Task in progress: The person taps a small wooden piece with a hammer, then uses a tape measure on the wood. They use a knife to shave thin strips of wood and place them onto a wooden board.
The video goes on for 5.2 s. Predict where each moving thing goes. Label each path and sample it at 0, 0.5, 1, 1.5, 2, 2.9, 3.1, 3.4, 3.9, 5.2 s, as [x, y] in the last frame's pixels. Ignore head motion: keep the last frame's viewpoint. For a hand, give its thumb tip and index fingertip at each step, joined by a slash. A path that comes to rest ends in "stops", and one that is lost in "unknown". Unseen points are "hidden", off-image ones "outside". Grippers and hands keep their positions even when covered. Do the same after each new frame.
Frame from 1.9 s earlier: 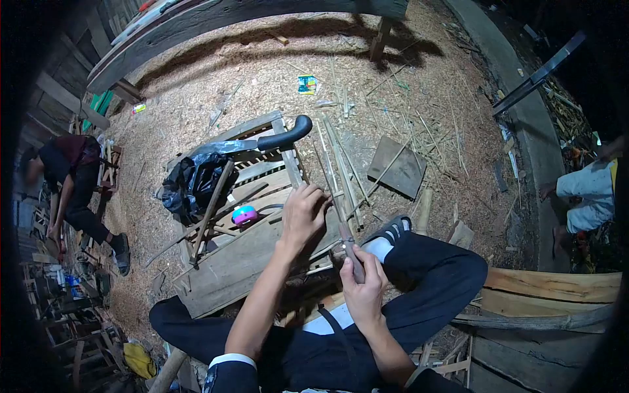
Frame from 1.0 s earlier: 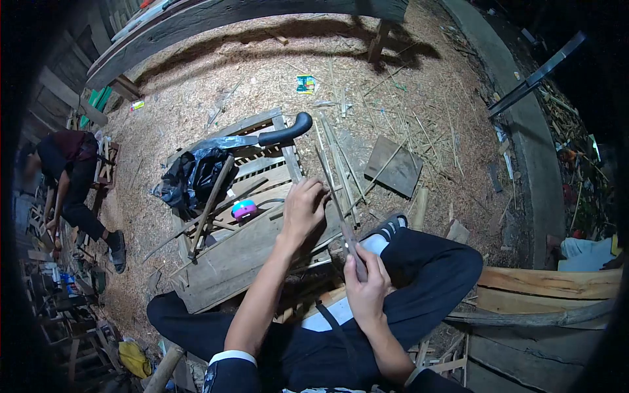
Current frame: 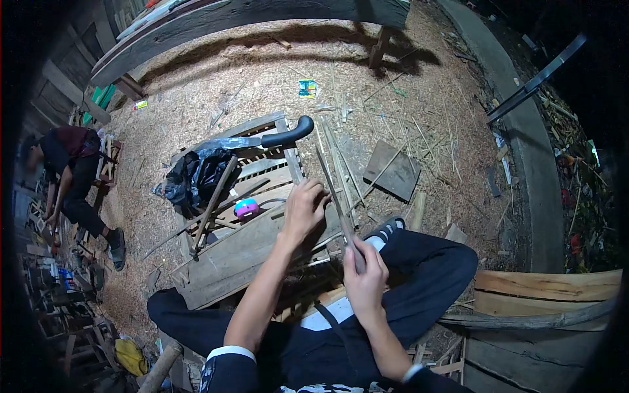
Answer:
long metal file with brown handle: [340, 214] [348, 232] [339, 208] [348, 226] [347, 226] [341, 214] [346, 225] [348, 225] [346, 221] [335, 208]
right hand: [349, 248]/[354, 237] [358, 266]/[364, 256] [346, 243]/[350, 234] [355, 253]/[360, 244] [357, 260]/[362, 249] [349, 245]/[355, 237] [356, 256]/[359, 249] [359, 257]/[365, 249] [353, 251]/[357, 243] [344, 239]/[350, 231]

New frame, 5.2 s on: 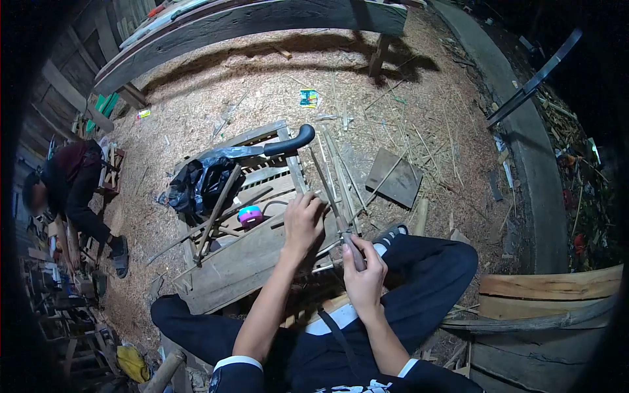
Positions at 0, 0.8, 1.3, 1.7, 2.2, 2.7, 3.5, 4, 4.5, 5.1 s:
long metal file with brown handle: [337, 214] [343, 229] [346, 240] [346, 240] [350, 244] [340, 224] [355, 250] [346, 245] [334, 214] [336, 212]
right hand: [347, 245]/[352, 237] [354, 261]/[360, 252] [355, 273]/[361, 264] [357, 269]/[362, 260] [362, 276]/[368, 269] [350, 255]/[355, 247] [368, 283]/[374, 275] [355, 279]/[361, 271] [340, 249]/[345, 243] [342, 242]/[346, 236]

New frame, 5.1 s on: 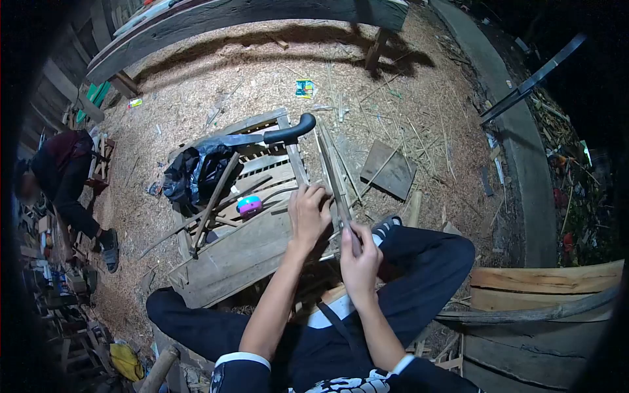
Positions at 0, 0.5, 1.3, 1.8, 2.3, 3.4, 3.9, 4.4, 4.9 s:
long metal file with brown handle: [340, 200] [346, 219] [343, 203] [345, 201] [341, 207] [350, 228] [345, 216] stops
right hand: [347, 230]/[350, 225] [354, 248]/[357, 244] [349, 234]/[353, 227] [352, 229]/[354, 224] [351, 234]/[354, 228] [360, 259]/[364, 253] [354, 249]/[357, 243] [357, 252]/[359, 245] [355, 257]/[357, 250]

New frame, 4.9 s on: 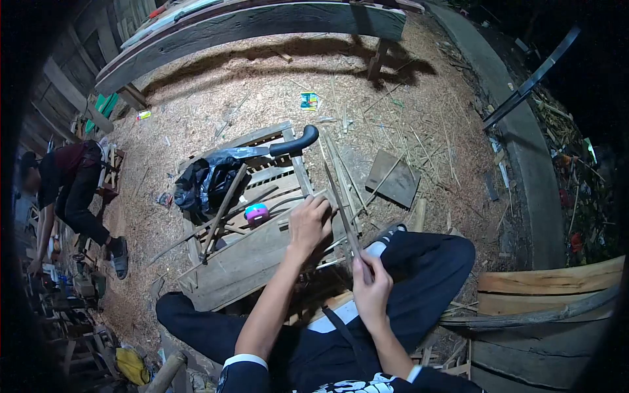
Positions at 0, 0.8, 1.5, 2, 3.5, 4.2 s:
right hand: [357, 261]/[359, 255] [357, 248]/[360, 243] [361, 262]/[362, 257] [359, 249]/[360, 245] [359, 262]/[364, 254] [360, 261]/[364, 254]

